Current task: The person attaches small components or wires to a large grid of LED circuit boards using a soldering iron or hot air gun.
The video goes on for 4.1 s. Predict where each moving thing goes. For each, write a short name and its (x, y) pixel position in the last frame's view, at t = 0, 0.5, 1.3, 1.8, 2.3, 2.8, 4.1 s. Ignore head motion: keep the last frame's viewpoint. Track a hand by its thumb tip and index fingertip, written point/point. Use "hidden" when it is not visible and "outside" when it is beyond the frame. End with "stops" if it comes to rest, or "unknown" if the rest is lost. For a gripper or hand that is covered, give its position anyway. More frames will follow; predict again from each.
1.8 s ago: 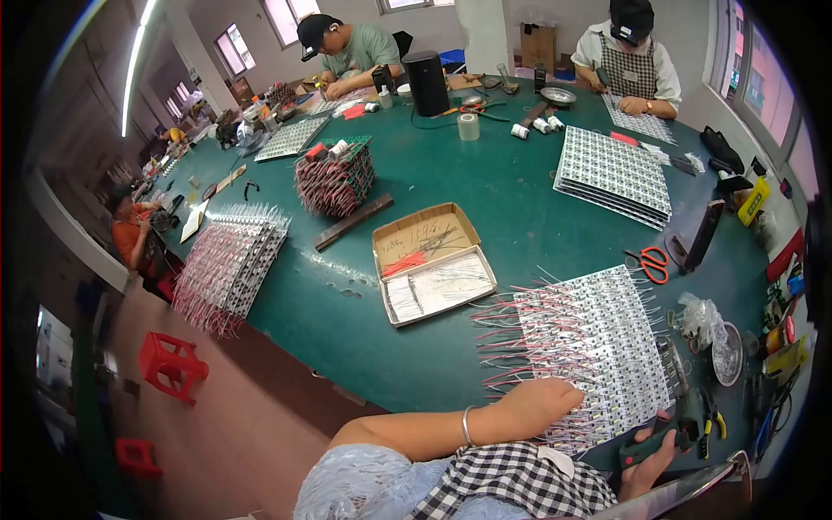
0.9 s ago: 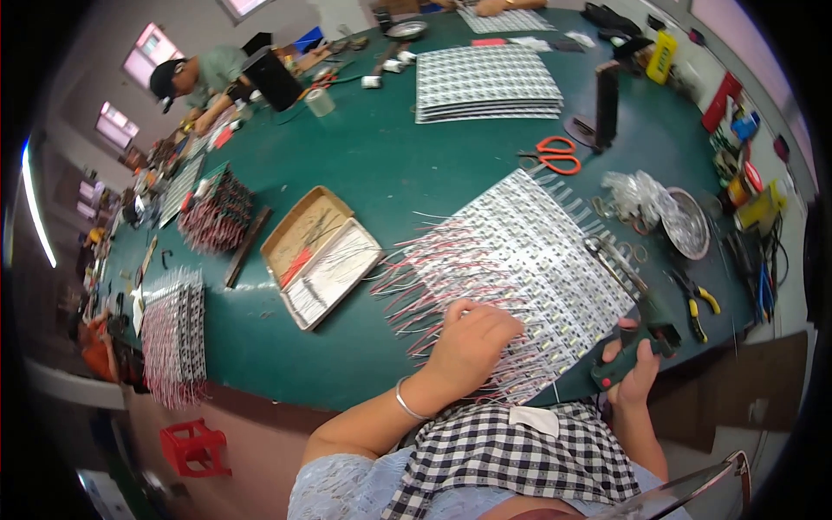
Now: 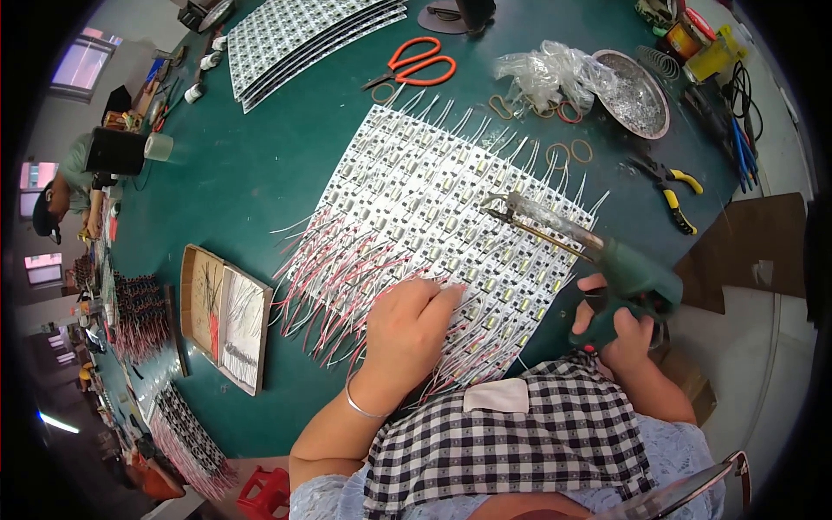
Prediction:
green soldering gun: (624, 266) (600, 335) (640, 302) (715, 208) (630, 334) (605, 345) (618, 334)
left hand: (445, 307)/(456, 290) (451, 311)/(462, 293) (448, 312)/(461, 291) (447, 308)/(458, 297) (458, 314)/(470, 308) (465, 313)/(475, 307) (464, 316)/(474, 304)
right hand: (626, 312)/(604, 262) (588, 367)/(582, 339) (635, 341)/(625, 303) (701, 241)/(704, 212) (615, 371)/(603, 335) (595, 374)/(590, 352) (601, 365)/(600, 332)

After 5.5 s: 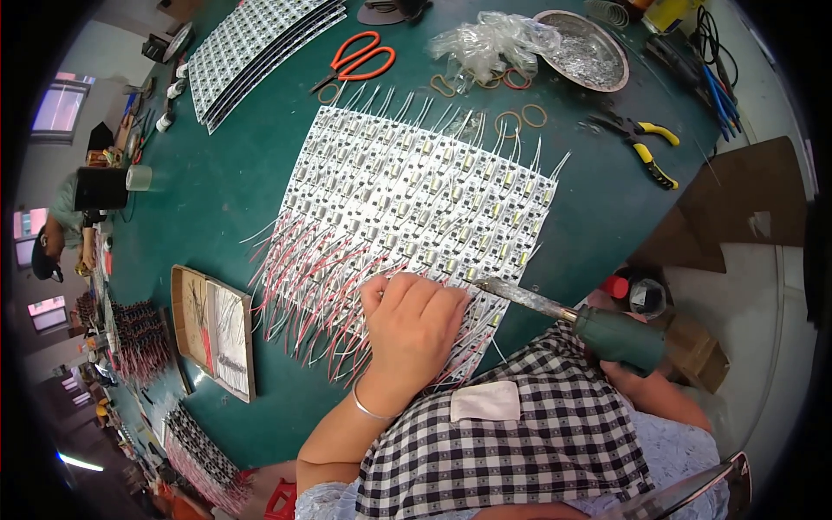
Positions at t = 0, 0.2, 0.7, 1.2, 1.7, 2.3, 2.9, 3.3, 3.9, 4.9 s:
green soldering gun: (603, 329) (595, 329) (587, 334) (596, 221) (603, 205) (588, 205) (592, 213) (580, 222) (597, 235) (605, 336)
short red wire: hidden hidden hidden hidden hidden hidden hidden hidden (465, 317) (476, 304)
left hand: (456, 300)/(455, 300) (458, 299)/(455, 300) (460, 300)/(456, 300) (463, 303)/(460, 298) (465, 303)/(458, 301) (210, 342)/(201, 336) (215, 338)/(214, 337) (197, 343)/(196, 339) (431, 321)/(450, 313) (461, 322)/(476, 312)
right hand: (594, 354)/(588, 332) (588, 363)/(583, 339) (581, 359)/(575, 331) (616, 256)/(576, 232) (624, 238)/(584, 211) (604, 230)/(572, 206) (610, 241)/(576, 220) (599, 254)/(558, 228) (615, 265)/(569, 240) (596, 365)/(596, 341)

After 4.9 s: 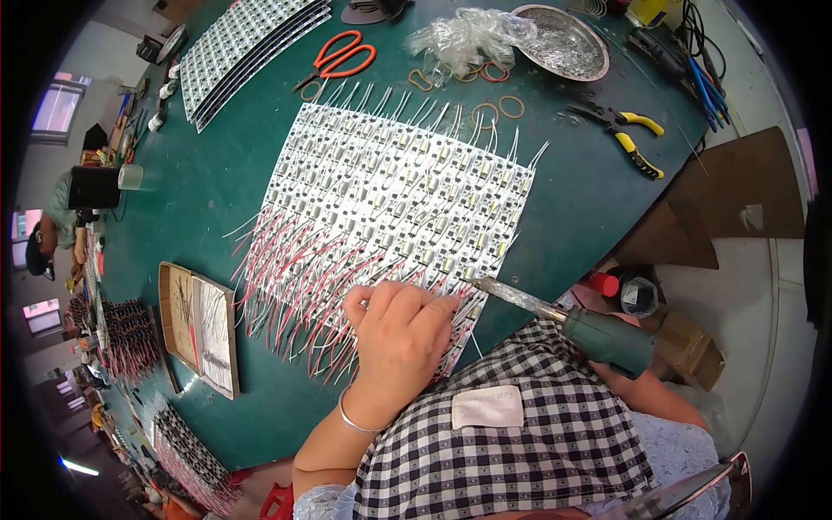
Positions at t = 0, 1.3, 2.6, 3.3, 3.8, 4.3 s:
green soldering gun: (591, 330) (612, 345) (602, 347) (605, 348) (615, 323) (637, 260)
short red wire: (455, 296) (471, 303) hidden (475, 300) hidden hidden
right hand: (583, 360)/(583, 335) (596, 377)/(598, 348) (582, 363)/(584, 343) (592, 364)/(588, 341) (591, 342)/(587, 322) (636, 299)/(605, 264)

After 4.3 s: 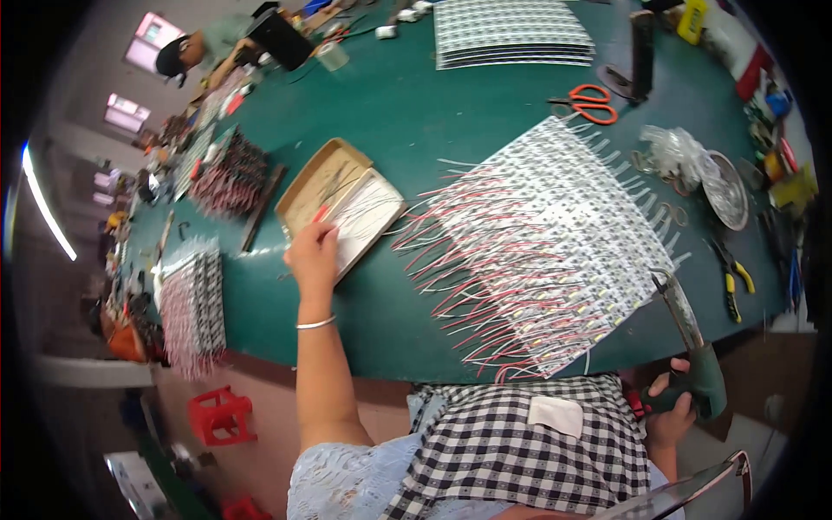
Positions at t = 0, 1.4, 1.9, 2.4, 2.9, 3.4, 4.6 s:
green soldering gun: (702, 367) (717, 280) (713, 270) stops
left hand: (333, 232)/(332, 230) (540, 157)/(517, 153) (472, 209)/(472, 204) (570, 183)/(551, 175) (441, 247)/(439, 244) (521, 185)/(528, 180) (481, 285)/(483, 281)
right hand: (690, 393)/(680, 362) (715, 301)/(702, 278) (712, 295)/(698, 273) stops

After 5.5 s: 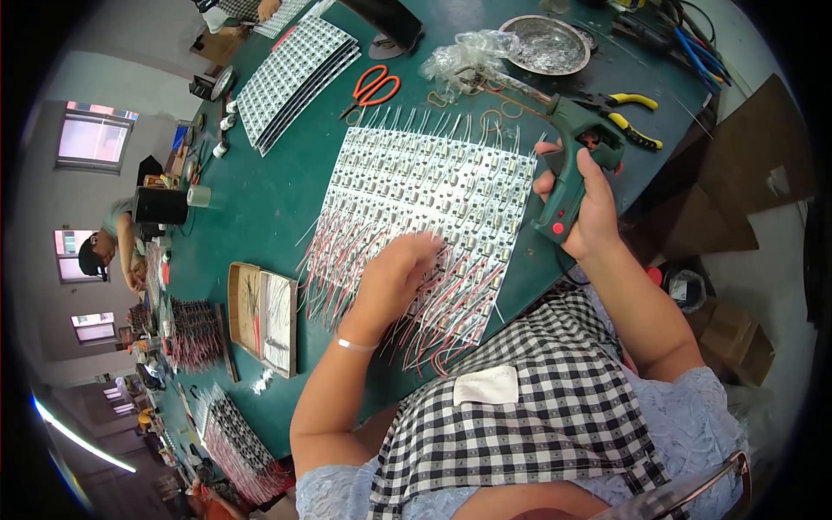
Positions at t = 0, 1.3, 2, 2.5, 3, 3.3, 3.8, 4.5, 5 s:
green soldering gun: (572, 127) (574, 130) (596, 132) (551, 125) (506, 153) (507, 200) (445, 250) (485, 191) (494, 159)
left hand: (427, 262)/(432, 255) (423, 349)/(425, 343) (495, 262)/(494, 255) (437, 232)/(418, 198) (384, 208)/(345, 191) (380, 289)/(339, 270) (305, 365)/(286, 363) (420, 284)/(396, 247) (470, 339)/(446, 290)
right hand: (585, 146)/(547, 145) (586, 150)/(545, 148) (605, 154)/(577, 145) (564, 145)/(535, 140) (516, 172)/(488, 170) (506, 209)/(484, 191) (458, 282)/(440, 254) (496, 226)/(473, 197) (513, 177)/(484, 179)

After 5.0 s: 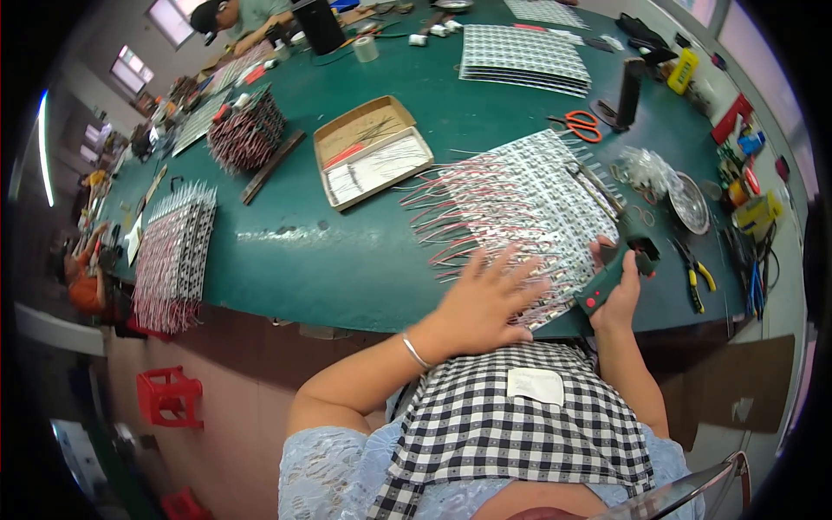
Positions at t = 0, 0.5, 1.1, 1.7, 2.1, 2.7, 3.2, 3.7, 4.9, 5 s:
green soldering gun: (629, 234) (639, 253) (728, 189) (665, 197) (657, 206) (651, 212) (649, 209) (649, 213) (610, 195) (609, 196)
bunch of short black wires: (372, 131) (372, 131) (372, 131) (385, 112) (399, 124) (395, 120) (391, 116) (375, 98) (577, 160) (577, 161)
left hand: (524, 331)/(544, 282) (364, 230)/(365, 214) (338, 165)/(343, 149) (385, 142)/(376, 126) (394, 155)/(385, 140) (386, 142)/(376, 140) (384, 144)/(375, 141) (370, 103)/(373, 102) (545, 178)/(546, 174) (544, 178)/(545, 174)
right hand: (632, 252)/(611, 239) (638, 266)/(619, 254) (741, 217)/(723, 213) (668, 215)/(655, 211) (662, 222)/(648, 220) (654, 230)/(642, 223) (652, 227)/(642, 219) (653, 229)/(643, 223) (574, 232)/(576, 220) (573, 233)/(575, 224)

